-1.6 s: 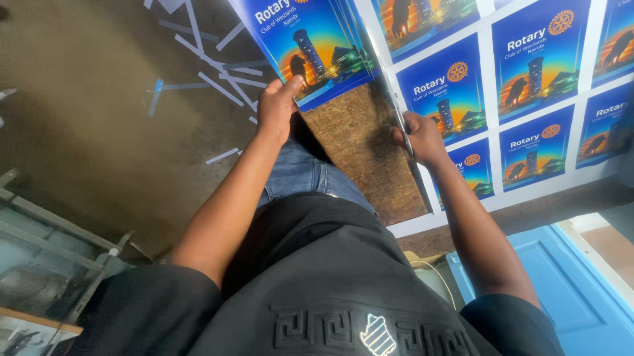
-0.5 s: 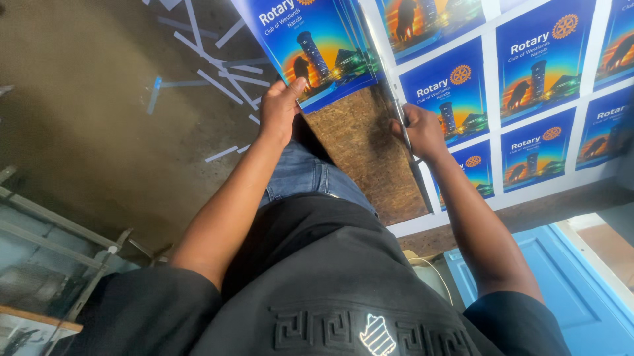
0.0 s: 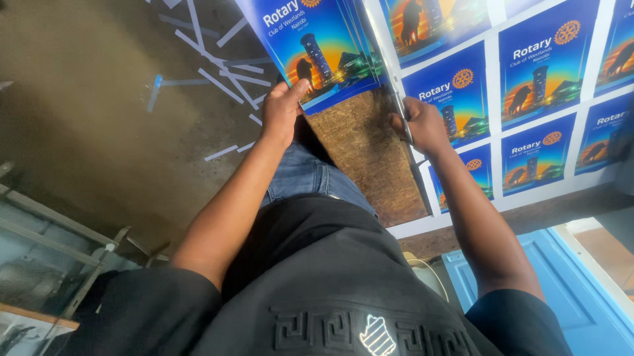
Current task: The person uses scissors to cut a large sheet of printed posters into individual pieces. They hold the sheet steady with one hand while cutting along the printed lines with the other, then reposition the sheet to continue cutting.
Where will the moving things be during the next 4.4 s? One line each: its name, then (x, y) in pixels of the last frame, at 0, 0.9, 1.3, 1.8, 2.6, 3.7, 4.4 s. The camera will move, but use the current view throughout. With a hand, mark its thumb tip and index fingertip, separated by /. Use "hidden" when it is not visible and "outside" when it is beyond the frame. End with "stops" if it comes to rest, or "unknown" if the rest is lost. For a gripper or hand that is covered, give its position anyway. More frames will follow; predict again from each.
large metal scissors: (397, 99) (390, 87) (388, 76) (387, 73) (388, 68) (383, 62) (383, 59)
right hand: (387, 119)/(399, 119) (378, 109)/(391, 112) (373, 100)/(389, 103) (375, 98)/(389, 99) (382, 91)/(387, 91) (373, 87)/(380, 84) (370, 80)/(383, 83)

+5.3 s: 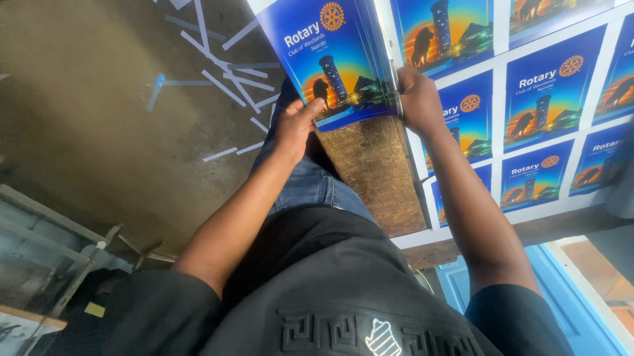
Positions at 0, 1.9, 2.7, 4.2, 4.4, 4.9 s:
large metal scissors: (392, 69) (416, 59) (416, 61) (406, 281) (395, 284) (390, 274)
large sheet of printed Rotary posters: (520, 121) (520, 121) (520, 121) (523, 154) (528, 160) (466, 149)
single blue Rotary poster: (331, 61) outside outside hidden hidden hidden
left hand: (326, 98)/(323, 97) outside outside (437, 149)/(429, 155) (436, 159)/(428, 170) (391, 158)/(384, 159)
right hand: (381, 91)/(390, 94) (400, 96)/(420, 111) (396, 101)/(421, 111) (378, 287)/(373, 294) (369, 289)/(362, 293) (367, 278)/(363, 281)

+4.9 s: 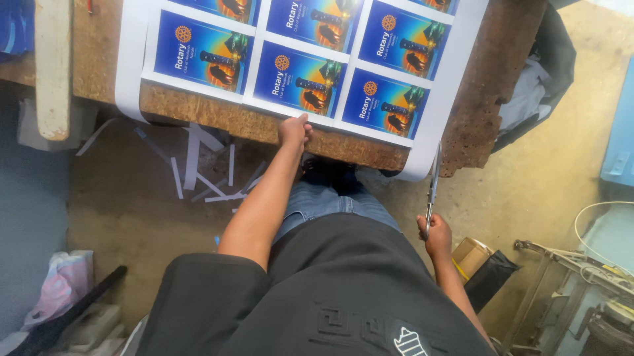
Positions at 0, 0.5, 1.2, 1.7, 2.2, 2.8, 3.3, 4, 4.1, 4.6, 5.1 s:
large metal scissors: (433, 193) (428, 187) (431, 186) (433, 185) (436, 162) (416, 94) stops
large sheet of printed Rotary posters: (307, 51) (308, 74) (309, 78) (309, 81) (308, 81) (331, 78) (340, 80) (346, 71) (348, 68) (364, 58) (371, 54)
left hand: (307, 115)/(306, 121) (302, 135)/(301, 139) (304, 142)/(305, 147) (304, 144)/(307, 148) (324, 154)/(322, 156) (394, 143)/(369, 132) (409, 149)/(368, 133) (404, 150)/(361, 135) (404, 150)/(361, 135) (406, 150)/(365, 135) (400, 151)/(370, 138)
right hand: (419, 216)/(421, 223) (415, 213)/(419, 219) (418, 210)/(423, 218) (420, 208)/(425, 215) (428, 186)/(435, 192) (441, 124)/(453, 116) (443, 98)/(440, 82) outside outside (444, 63)/(441, 54) (438, 126)/(441, 110)

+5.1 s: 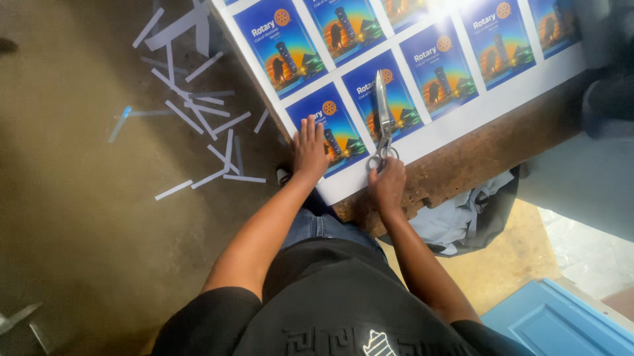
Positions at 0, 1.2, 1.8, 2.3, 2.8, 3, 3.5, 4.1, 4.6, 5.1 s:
large metal scissors: (383, 127) (360, 218) (341, 208) (340, 207) (340, 207) (339, 206) (340, 205) (336, 197) (331, 190) (329, 188)
large sheet of printed Rotary posters: (381, 69) (406, 114) (401, 123) (400, 127) (400, 129) (400, 130) stops
white paper margin strip: hidden (298, 139) (302, 146) (305, 150) stops
left hand: (330, 159)/(318, 125) (322, 176)/(321, 179) (322, 180)/(323, 183) stops
right hand: (374, 169)/(386, 158) (367, 245)/(374, 252) (345, 235)/(350, 235) (342, 234)/(349, 233) (341, 234)/(349, 235) (341, 234)/(349, 235) (343, 233)/(350, 234) (340, 226)/(346, 226) (335, 219)/(342, 220) (331, 215)/(339, 217)

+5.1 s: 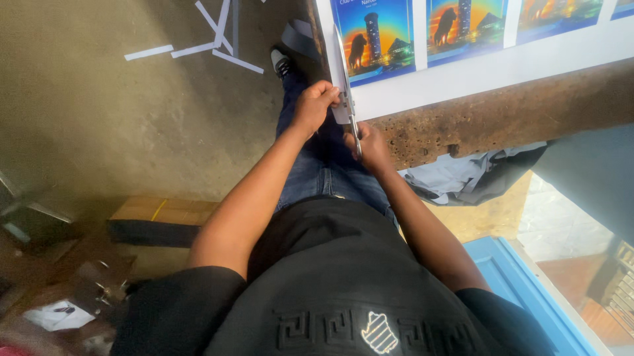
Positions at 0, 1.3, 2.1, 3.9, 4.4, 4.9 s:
large metal scissors: (350, 99) (346, 73) (342, 55) (339, 47) stops
left hand: (338, 89)/(339, 95) (337, 90)/(338, 96) (334, 91)/(337, 96) outside outside outside
right hand: (344, 134)/(352, 139) (337, 105)/(347, 112) (332, 90)/(343, 96) (336, 87)/(337, 88) (332, 82)/(336, 84) (335, 79)/(332, 77)

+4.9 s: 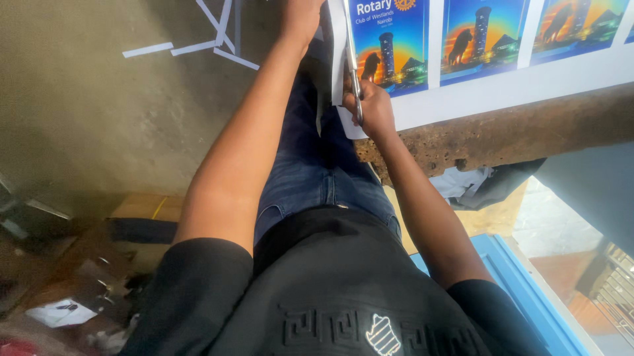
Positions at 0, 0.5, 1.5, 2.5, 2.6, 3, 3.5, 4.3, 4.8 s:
large metal scissors: (353, 61) (348, 141) (365, 74) (361, 48) (358, 35) (352, 22) (350, 17) (348, 4) outside
large sheet of printed Rotary posters: (475, 51) (487, 40) (487, 40) (488, 12) (486, 12) stops
white paper margin strip: (337, 47) (267, 87) hidden hidden hidden hidden hidden hidden hidden
left hand: outside/(309, 2) (236, 75)/(236, 73) outside outside outside outside outside stops
right hand: (348, 98)/(345, 94) (360, 166)/(369, 164) (358, 120)/(365, 128) (361, 89)/(360, 100) (352, 82)/(355, 90) (347, 73)/(350, 79) (347, 72)/(352, 79) (346, 57)/(348, 58) (345, 51)/(351, 59)

